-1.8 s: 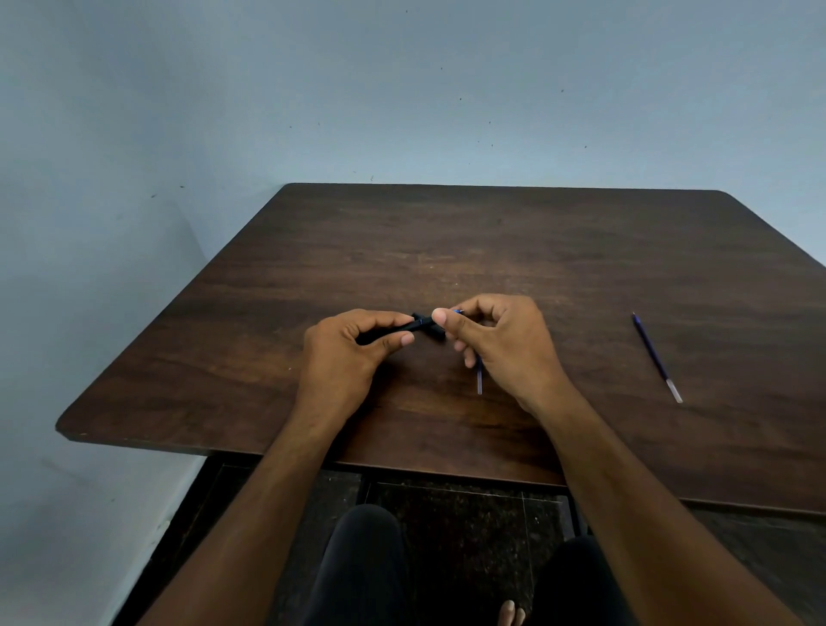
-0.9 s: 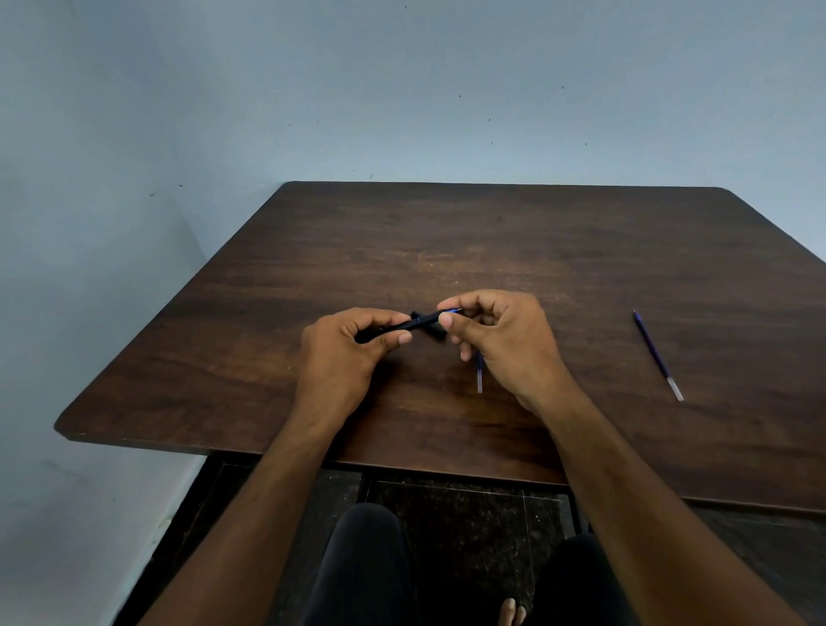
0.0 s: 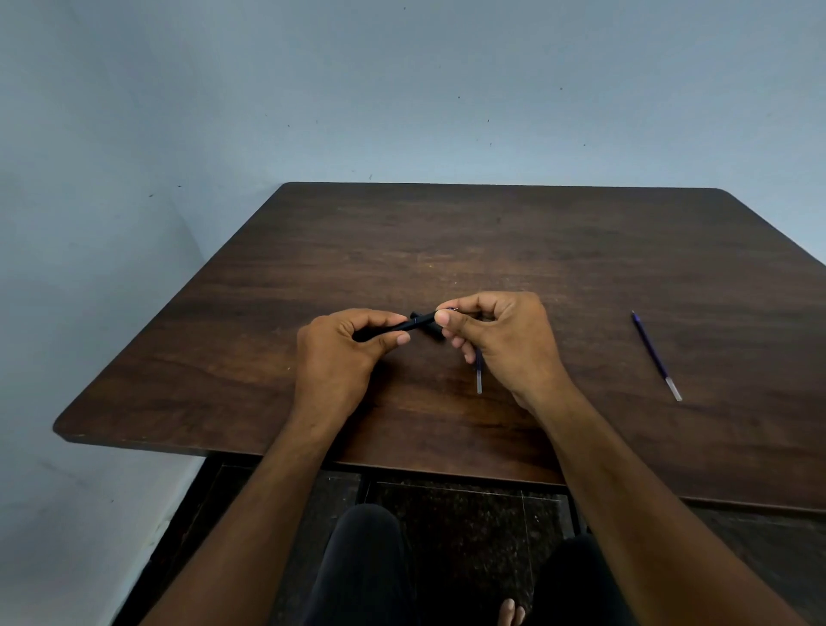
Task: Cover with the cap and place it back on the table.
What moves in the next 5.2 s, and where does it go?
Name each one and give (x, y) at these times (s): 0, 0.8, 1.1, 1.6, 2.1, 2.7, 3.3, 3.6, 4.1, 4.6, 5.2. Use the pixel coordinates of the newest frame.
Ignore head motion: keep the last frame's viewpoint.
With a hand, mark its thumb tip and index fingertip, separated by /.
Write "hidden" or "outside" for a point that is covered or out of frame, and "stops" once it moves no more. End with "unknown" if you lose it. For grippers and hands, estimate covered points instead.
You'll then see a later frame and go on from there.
black pen with blue tip: (395, 328) (382, 316) (382, 315) (389, 321) (394, 325) (392, 326) (389, 329) (384, 327) (390, 320) (391, 329) (383, 338)
black pen cap: (431, 330) (422, 322) (427, 312) (465, 279) (462, 279) (447, 289) (435, 305) (428, 305) (426, 297) (403, 303) (391, 316)
left hand: (407, 336)/(404, 311) (393, 316)/(389, 302) (394, 316)/(388, 303) (401, 324)/(394, 306) (405, 331)/(399, 310) (407, 332)/(399, 312) (403, 336)/(399, 320) (393, 331)/(389, 320) (402, 323)/(395, 311) (400, 324)/(391, 339) (396, 327)/(381, 344)
right hand: (440, 314)/(440, 311) (415, 325)/(437, 320) (426, 318)/(439, 319) (460, 286)/(463, 285) (458, 284)/(454, 287) (445, 289)/(441, 297) (435, 306)/(431, 310) (430, 305)/(426, 309) (425, 295)/(424, 304) (411, 305)/(415, 312) (442, 306)/(440, 312)

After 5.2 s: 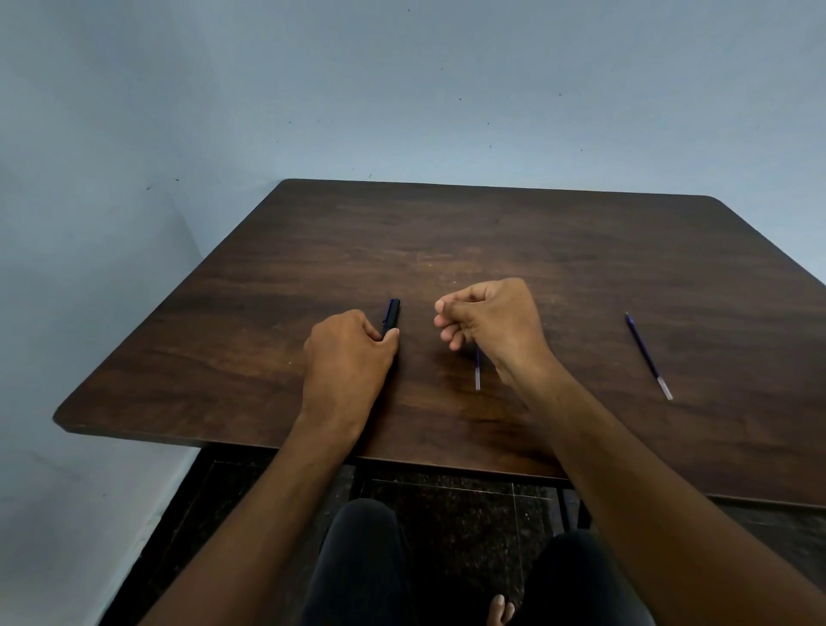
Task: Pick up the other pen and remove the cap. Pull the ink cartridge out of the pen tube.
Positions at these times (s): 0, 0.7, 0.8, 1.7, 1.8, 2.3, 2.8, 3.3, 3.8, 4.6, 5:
black pen with blue tip: (386, 334) (388, 354) (388, 354) (388, 354) (388, 354) (388, 354) (388, 354) (388, 354) (388, 354) hidden hidden
black pen tube: (527, 397) (527, 397) (527, 397) (523, 320) (523, 320) (524, 302) (551, 306) (564, 319) (570, 323) (522, 320) (531, 319)
black pen cap: (515, 318) (515, 318) (515, 318) (473, 275) (471, 275) (403, 235) (473, 288) (506, 319) (511, 331) (512, 341) (512, 341)
blue and black pen tip section: hidden hidden hidden hidden hidden (480, 279) (524, 274) (540, 284) (547, 288) (486, 285) (482, 288)
left hand: (398, 324)/(383, 341) (396, 316)/(376, 342) (398, 315)/(378, 342) (485, 275)/(493, 284) (479, 271)/(488, 280) (411, 226)/(420, 237) (483, 283)/(474, 283) (527, 311)/(506, 307) (535, 316)/(506, 311) (484, 285)/(495, 279) (487, 284)/(486, 293)
right hand: (443, 304)/(441, 310) (519, 311)/(545, 330) (507, 326)/(542, 344) (498, 294)/(497, 315) (496, 293)/(496, 318) (502, 295)/(499, 308) (539, 289)/(532, 304) (552, 299)/(550, 306) (559, 301)/(557, 316) (508, 304)/(502, 320) (504, 308)/(494, 307)

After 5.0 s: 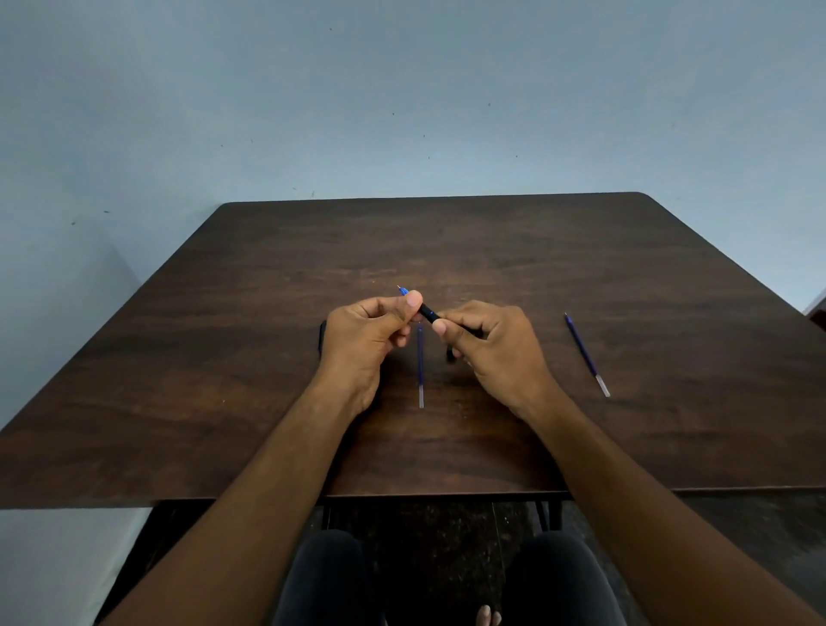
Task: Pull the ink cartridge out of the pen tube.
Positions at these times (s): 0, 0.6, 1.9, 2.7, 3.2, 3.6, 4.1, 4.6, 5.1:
left hand: (419, 299)/(421, 308) (419, 304)/(423, 297) (418, 304)/(425, 298) (422, 301)/(417, 304) (418, 303)/(421, 291) (420, 294)/(416, 301) (421, 301)/(425, 288) (417, 294)/(421, 283) (417, 301)/(417, 290)
right hand: (439, 322)/(431, 321) (439, 323)/(431, 326) (439, 325)/(432, 317) (438, 327)/(433, 318) (442, 325)/(435, 318) (440, 327)/(434, 318) (443, 324)/(436, 314) (444, 322)/(440, 300) (441, 329)/(438, 307)

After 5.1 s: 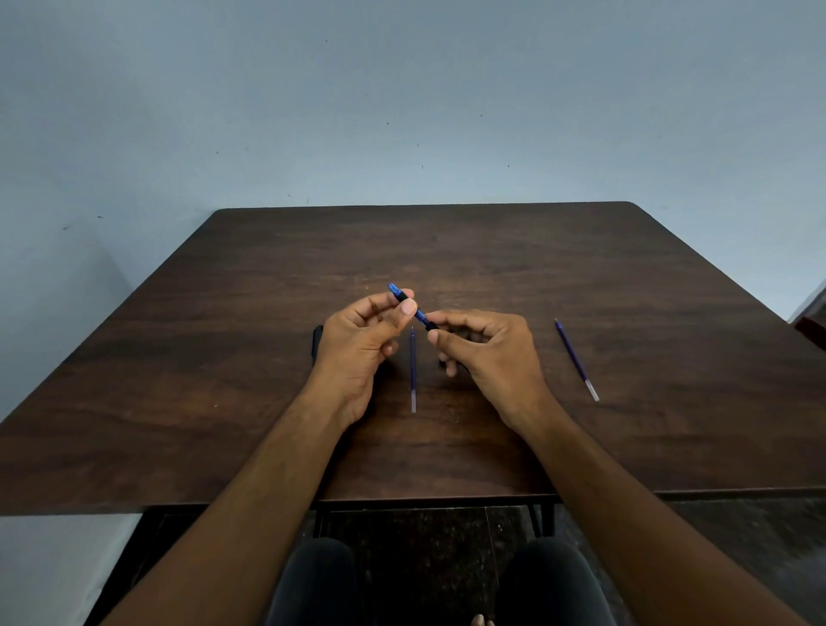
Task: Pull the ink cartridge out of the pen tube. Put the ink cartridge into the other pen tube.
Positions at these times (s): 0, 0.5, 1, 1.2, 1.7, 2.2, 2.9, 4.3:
black pen tube: (460, 336) (469, 333) (490, 328) (500, 324) (501, 325) (503, 323) (475, 321) (415, 338)
blue and black pen tip section: (404, 299) (405, 297) (416, 311) (443, 344) (461, 370) (464, 384) stops
blue ink cartridge: hidden (431, 322) (456, 312) (468, 304) (468, 306) (473, 299) (500, 279) (516, 286)
left hand: (410, 307)/(410, 296) (411, 307)/(411, 294) (415, 321)/(417, 301) (444, 350)/(434, 322) (468, 373)/(447, 363) (471, 362)/(442, 367) (485, 334)/(456, 328) (419, 338)/(415, 333)
right hand: (434, 335)/(431, 313) (442, 327)/(440, 324) (465, 315)/(460, 317) (476, 308)/(470, 313) (473, 309)/(468, 314) (478, 306)/(474, 308) (493, 292)/(485, 292) (535, 278)/(526, 282)

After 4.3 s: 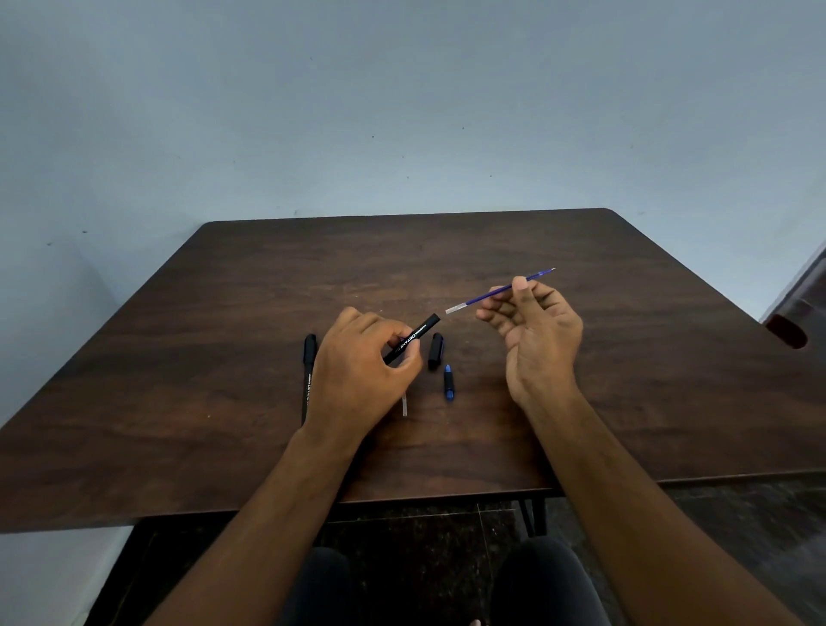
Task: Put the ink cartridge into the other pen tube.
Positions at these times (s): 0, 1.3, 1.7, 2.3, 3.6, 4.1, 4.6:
black pen tube: (404, 343) (406, 348) (409, 348) (419, 349) (369, 356) stops
blue ink cartridge: (499, 290) (560, 362) (560, 361) (569, 366) (556, 361) stops
blue ink cartridge: (404, 404) (404, 404) (404, 404) (404, 404) (404, 404) (394, 376) (408, 348)
left hand: (408, 343)/(404, 338) (411, 350)/(408, 348) (411, 350)/(408, 347) (418, 351)/(416, 346) (371, 355)/(366, 351) stops
right hand: (517, 283)/(509, 287) (553, 338)/(560, 346) (548, 335)/(558, 344) (552, 331)/(554, 342) (411, 360)/(417, 351) (399, 354)/(408, 352) (400, 337)/(421, 351)

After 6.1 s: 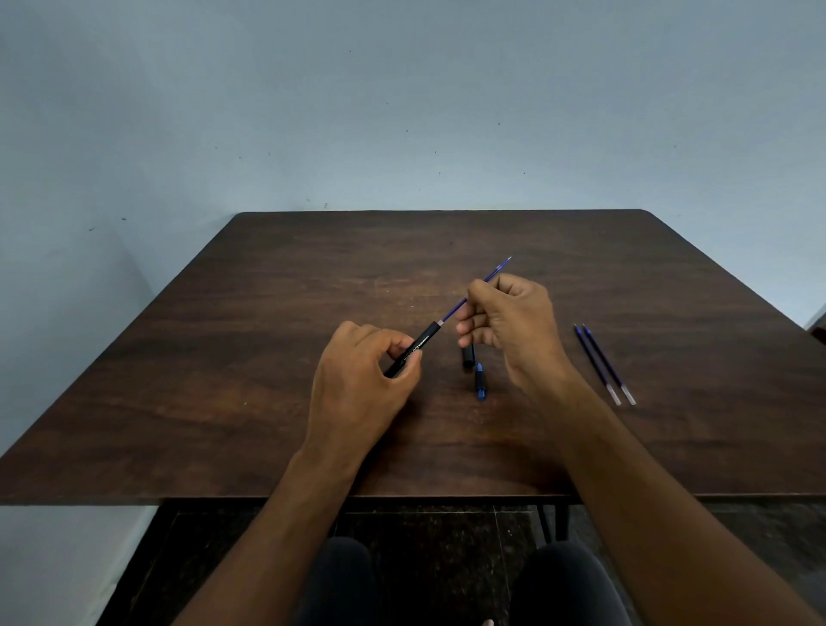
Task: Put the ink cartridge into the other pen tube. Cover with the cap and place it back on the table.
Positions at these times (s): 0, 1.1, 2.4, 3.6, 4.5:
blue and black pen tip section: (480, 381) (480, 381) (488, 382) (492, 304) (460, 320)
blue ink cartridge: (470, 296) (447, 317) (456, 331) (454, 331) hidden
right hand: (470, 296)/(467, 305) (463, 297)/(459, 302) (475, 372)/(494, 386) (489, 304)/(478, 310) (455, 326)/(449, 327)

